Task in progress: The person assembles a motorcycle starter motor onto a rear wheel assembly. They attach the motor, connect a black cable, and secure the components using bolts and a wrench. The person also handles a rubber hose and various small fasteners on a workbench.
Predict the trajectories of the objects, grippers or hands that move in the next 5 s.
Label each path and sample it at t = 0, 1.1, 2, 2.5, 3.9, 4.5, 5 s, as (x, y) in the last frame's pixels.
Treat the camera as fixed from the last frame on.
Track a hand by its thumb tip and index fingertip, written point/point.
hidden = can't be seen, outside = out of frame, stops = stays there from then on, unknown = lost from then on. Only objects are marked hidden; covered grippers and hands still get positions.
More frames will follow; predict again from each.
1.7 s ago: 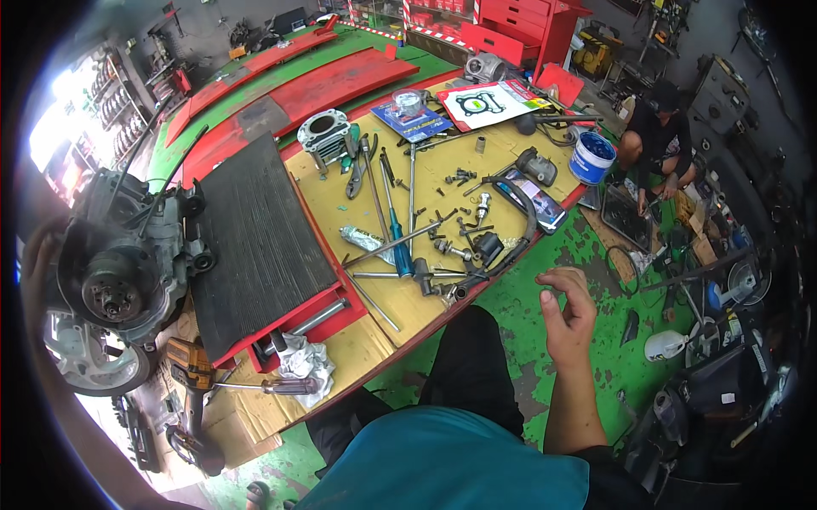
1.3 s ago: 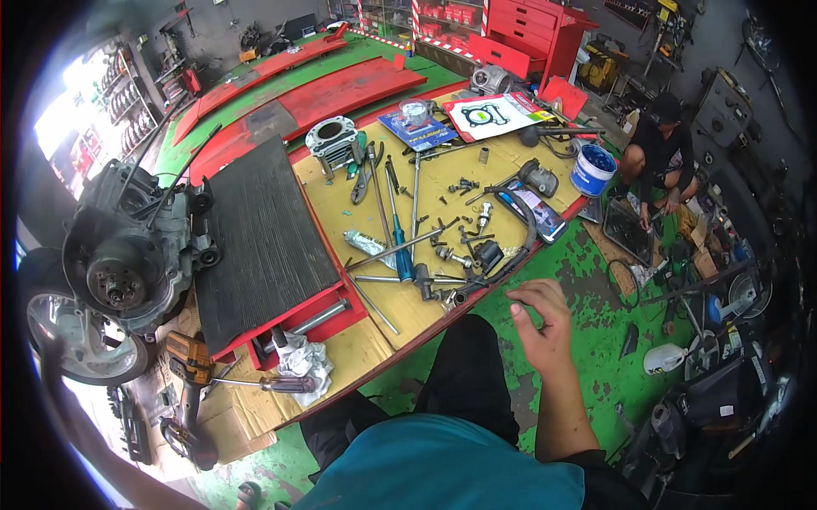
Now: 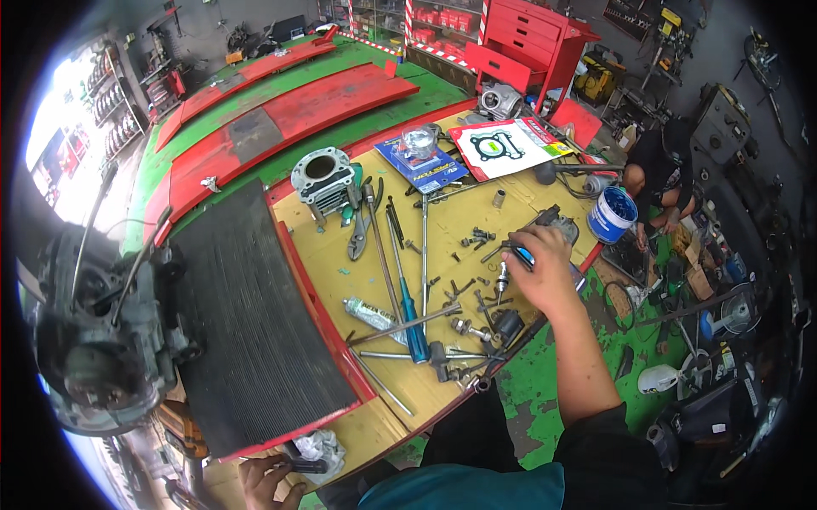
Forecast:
silver starter motor with black cable: (597, 185) (597, 185) (608, 180) (664, 92) (381, 428) outside hidden
left hand: (298, 487)/(287, 467) outside outside/(342, 499) (372, 498)/(349, 484) (281, 484)/(347, 332) outside/(169, 393) unknown
right hand: (507, 259)/(516, 241) (625, 204)/(626, 193) (609, 202)/(610, 174) (663, 128)/(668, 96) (609, 341)/(613, 265) outside/(74, 286) unknown

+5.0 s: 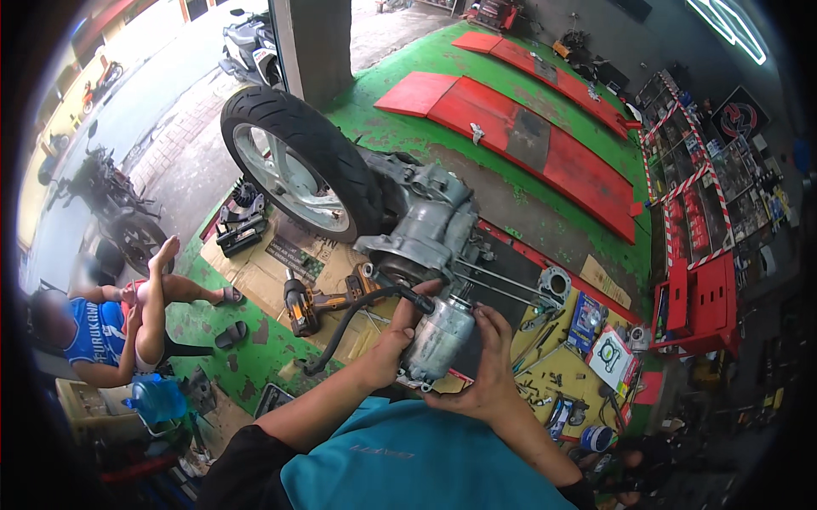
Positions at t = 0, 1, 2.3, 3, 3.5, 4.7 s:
silver starter motor with black cable: (438, 339) (381, 269) (401, 208) (410, 207) (408, 209) (403, 211)
left hand: (413, 330)/(436, 284) (360, 266)/(372, 235) (392, 224)/(392, 203) (393, 219)/(402, 206) (390, 221)/(401, 209) (388, 251)/(386, 210)
right hand: (425, 392)/(479, 309) (384, 334)/(408, 236) (397, 259)/(432, 191) (412, 253)/(436, 194) (414, 249)/(429, 197) (395, 245)/(432, 210)

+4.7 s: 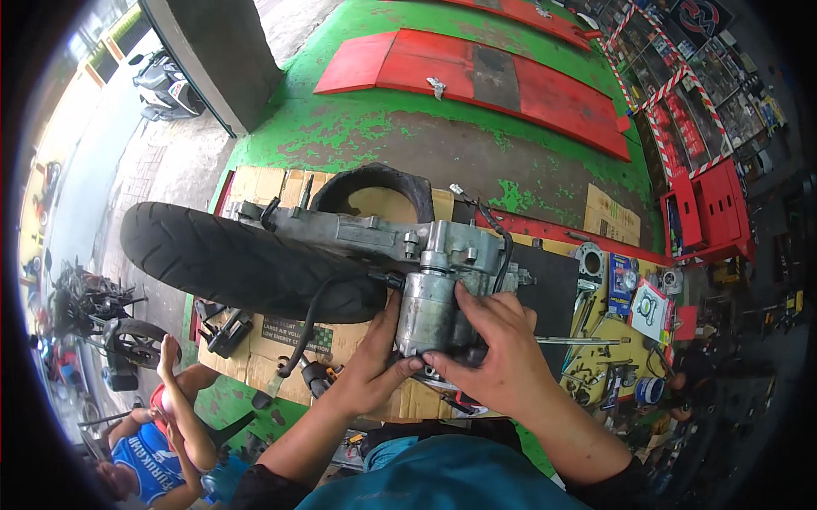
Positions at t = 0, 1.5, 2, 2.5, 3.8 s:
silver starter motor with black cable: (426, 310) (425, 318) (427, 316) (427, 315) (427, 285)
left hand: (425, 365)/(395, 292) (416, 379)/(390, 322) (422, 375)/(390, 320) (421, 372)/(388, 323) (462, 310)/(402, 307)
right hand: (434, 361)/(463, 289) (439, 360)/(460, 234) (440, 355)/(458, 228) (438, 355)/(451, 231) (452, 269)/(454, 217)

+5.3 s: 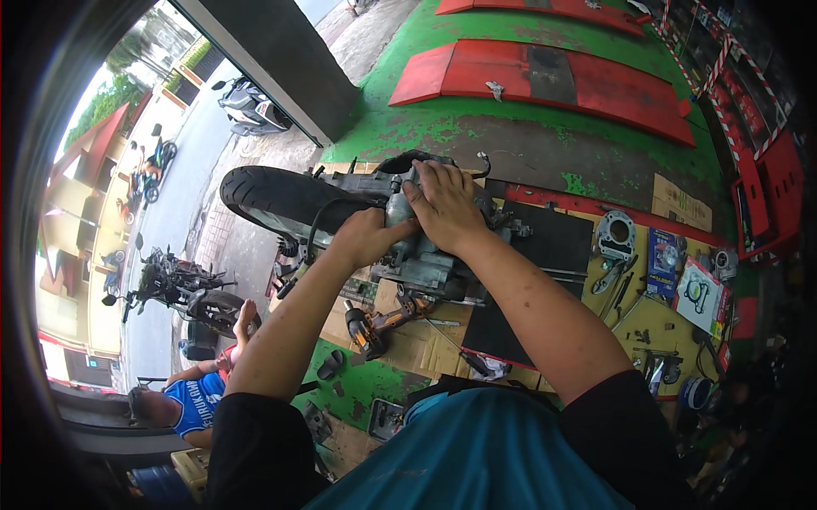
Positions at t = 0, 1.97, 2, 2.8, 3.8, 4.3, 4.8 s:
silver starter motor with black cable: (400, 212) (390, 214) (390, 217) (353, 360) (400, 425) (403, 417) (405, 426)
left hand: (416, 231)/(380, 237) (406, 239)/(370, 235) (406, 242)/(369, 236) (360, 369)/(345, 345) (412, 434)/(390, 414) (415, 427)/(393, 405) (418, 433)/(394, 412)
right hand: (405, 190)/(420, 162) (401, 191)/(418, 163) (402, 191)/(419, 163) (649, 360)/(631, 350) (572, 333)/(579, 325) (575, 331)/(581, 315) (571, 325)/(565, 310)

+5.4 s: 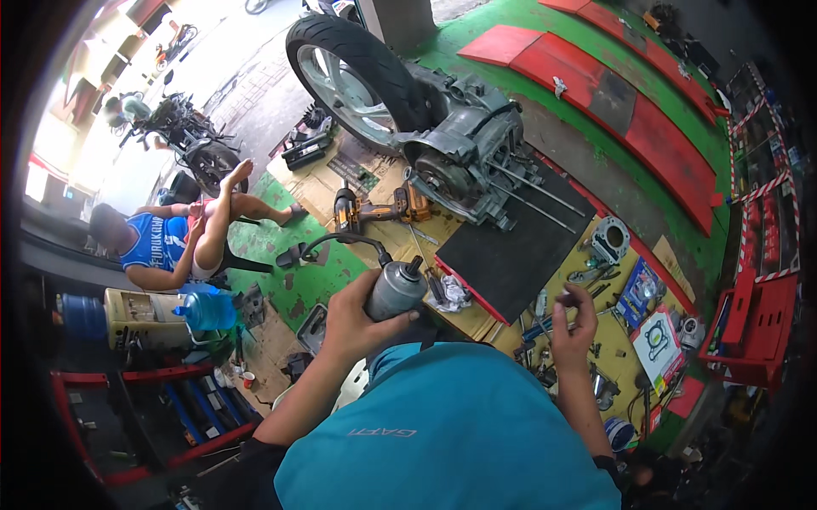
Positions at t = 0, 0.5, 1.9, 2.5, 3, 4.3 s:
silver starter motor with black cable: (396, 291) (423, 290) (429, 268) (430, 253) (427, 245) (416, 239)
left hand: (414, 318)/(391, 277) (426, 314)/(424, 256) (443, 295)/(414, 254) (452, 277)/(418, 237) (428, 268)/(411, 216) (418, 266)/(417, 204)
right hand: (553, 310)/(563, 288) (454, 315)/(445, 253) (450, 317)/(449, 241) (437, 324)/(453, 235) (495, 323)/(481, 236) (457, 291)/(449, 218)

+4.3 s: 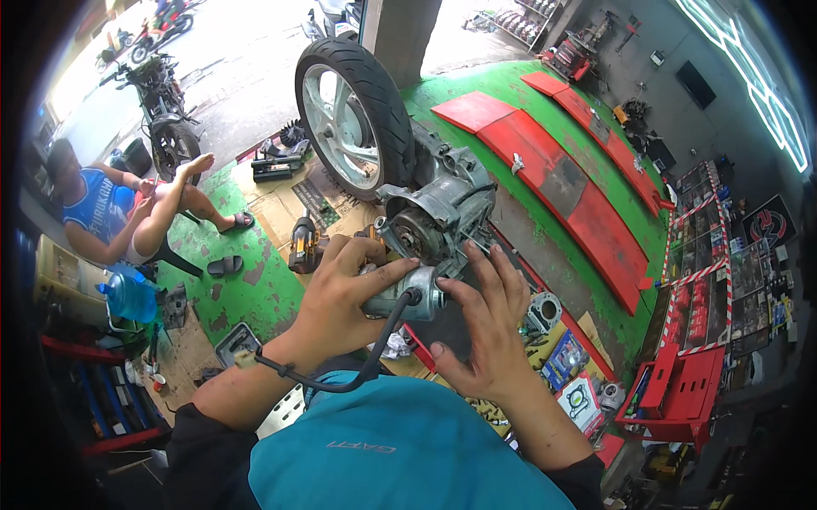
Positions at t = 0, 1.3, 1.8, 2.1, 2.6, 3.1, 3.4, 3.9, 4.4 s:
silver starter motor with black cable: (406, 293) (410, 304) (413, 307) (410, 308) (410, 307) (405, 303) (402, 305) (350, 306) (355, 310)
left hand: (401, 317)/(416, 264) (413, 345)/(395, 278) (416, 347)/(398, 289) (413, 346)/(400, 284) (415, 347)/(401, 281) (409, 346)/(398, 289) (403, 346)/(392, 303) (355, 337)/(346, 299) (344, 308)/(355, 304)
right hand: (438, 343)/(445, 282) (453, 390)/(457, 297) (522, 365)/(447, 281) (457, 394)/(453, 292) (447, 401)/(462, 299) (447, 404)/(457, 305) (444, 404)/(455, 303) (480, 371)/(474, 360) (396, 366)/(398, 349)

